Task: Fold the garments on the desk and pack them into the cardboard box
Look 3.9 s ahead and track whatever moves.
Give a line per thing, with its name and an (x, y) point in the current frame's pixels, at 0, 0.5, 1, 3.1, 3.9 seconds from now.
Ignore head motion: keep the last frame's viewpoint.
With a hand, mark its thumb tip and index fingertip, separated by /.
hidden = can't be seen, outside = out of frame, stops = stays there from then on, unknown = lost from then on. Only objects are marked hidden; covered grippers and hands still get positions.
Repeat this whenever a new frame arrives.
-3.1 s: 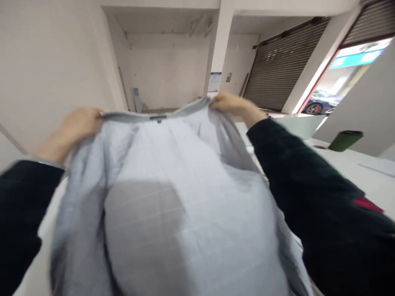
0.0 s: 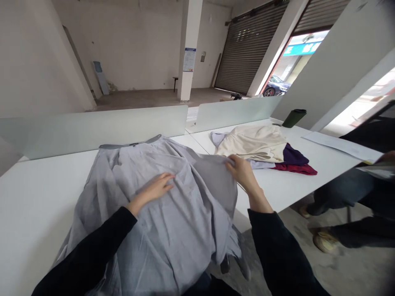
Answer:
light gray button-up shirt: (151, 206) (143, 207) (143, 202) (150, 181) (144, 185)
left hand: (173, 185)/(176, 178) (131, 161)/(140, 167) (146, 165)/(143, 164) unknown
right hand: (226, 162)/(222, 161) (154, 263)/(144, 250) (216, 217)/(206, 206) (220, 210)/(216, 209) (167, 232)/(163, 216)

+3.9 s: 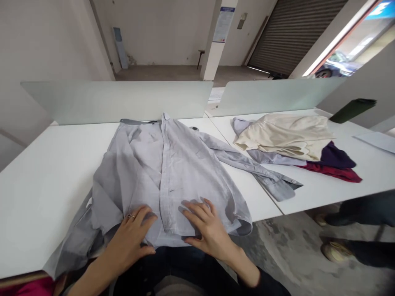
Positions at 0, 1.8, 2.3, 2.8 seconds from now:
light gray button-up shirt: (164, 177) (147, 174) (162, 172) (163, 172)
right hand: (183, 232)/(181, 213) (124, 106)/(119, 105) (167, 123)/(161, 121) (152, 144)/(149, 139)

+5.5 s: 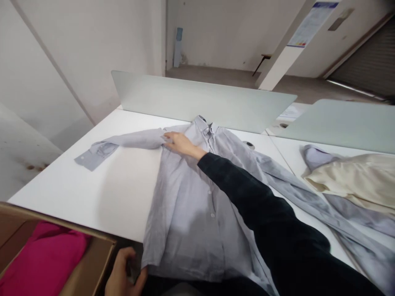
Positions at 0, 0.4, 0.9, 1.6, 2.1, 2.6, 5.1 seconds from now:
light gray button-up shirt: (204, 187) (208, 184) (212, 187) (213, 189) (208, 188) (216, 182) (216, 177)
left hand: (142, 260)/(138, 250) (147, 253)/(156, 248) (137, 253)/(142, 247) (137, 252)/(138, 255) (126, 253)/(130, 256) (168, 173)/(166, 164) (217, 129)/(217, 123)
right hand: (167, 144)/(164, 139) (226, 233)/(222, 234) (222, 280)/(218, 280) (225, 287)/outside outside (266, 144)/(260, 150) outside/(239, 295)

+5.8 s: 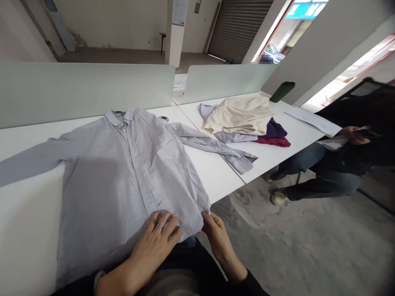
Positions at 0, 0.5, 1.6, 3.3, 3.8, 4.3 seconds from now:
light gray button-up shirt: (130, 174) (132, 177) (137, 181) (143, 177) (136, 172) (137, 173)
left hand: (175, 242)/(180, 232) (163, 245)/(172, 252) (146, 226)/(152, 210) (136, 122)/(133, 121) (135, 122)/(134, 115) (149, 128)/(147, 121)
right hand: (204, 211)/(202, 225) (218, 208)/(210, 219) (177, 263)/(176, 275) unknown

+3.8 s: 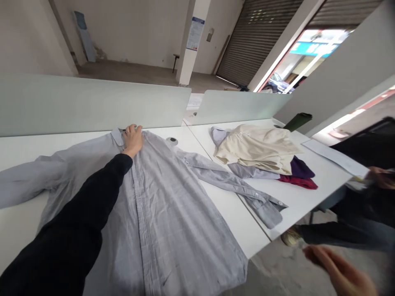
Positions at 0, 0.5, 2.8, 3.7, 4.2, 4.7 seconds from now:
light gray button-up shirt: (136, 197) (136, 199) (135, 209) (138, 203) (140, 198) (140, 197)
left hand: (142, 136)/(141, 128) (157, 145)/(155, 136) (90, 135)/(112, 143) (80, 154)/(79, 156) (81, 160)/(77, 157) (84, 153)/(72, 145)

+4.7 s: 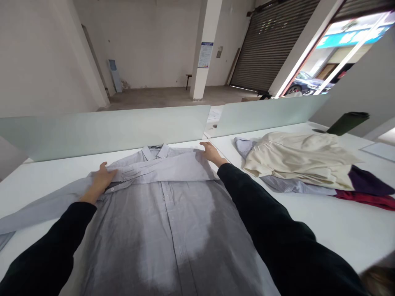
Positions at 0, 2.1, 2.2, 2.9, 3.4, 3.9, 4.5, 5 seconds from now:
light gray button-up shirt: (165, 212) (152, 241) (156, 239) (163, 229) (164, 229) (165, 225) (166, 221) (162, 217)
left hand: (117, 168)/(108, 162) (75, 118)/(86, 106) (131, 139)/(144, 123) (105, 204)/(95, 180) (98, 208)/(105, 197) (114, 188)/(117, 182) (111, 177)/(116, 174) (107, 187)/(105, 184)
right hand: (204, 152)/(200, 146) (166, 147)/(163, 151) (177, 143)/(171, 149) (172, 154)/(169, 148) (198, 169)/(194, 164) (192, 169)/(189, 162) (191, 164)/(188, 163) (164, 160)/(163, 161)

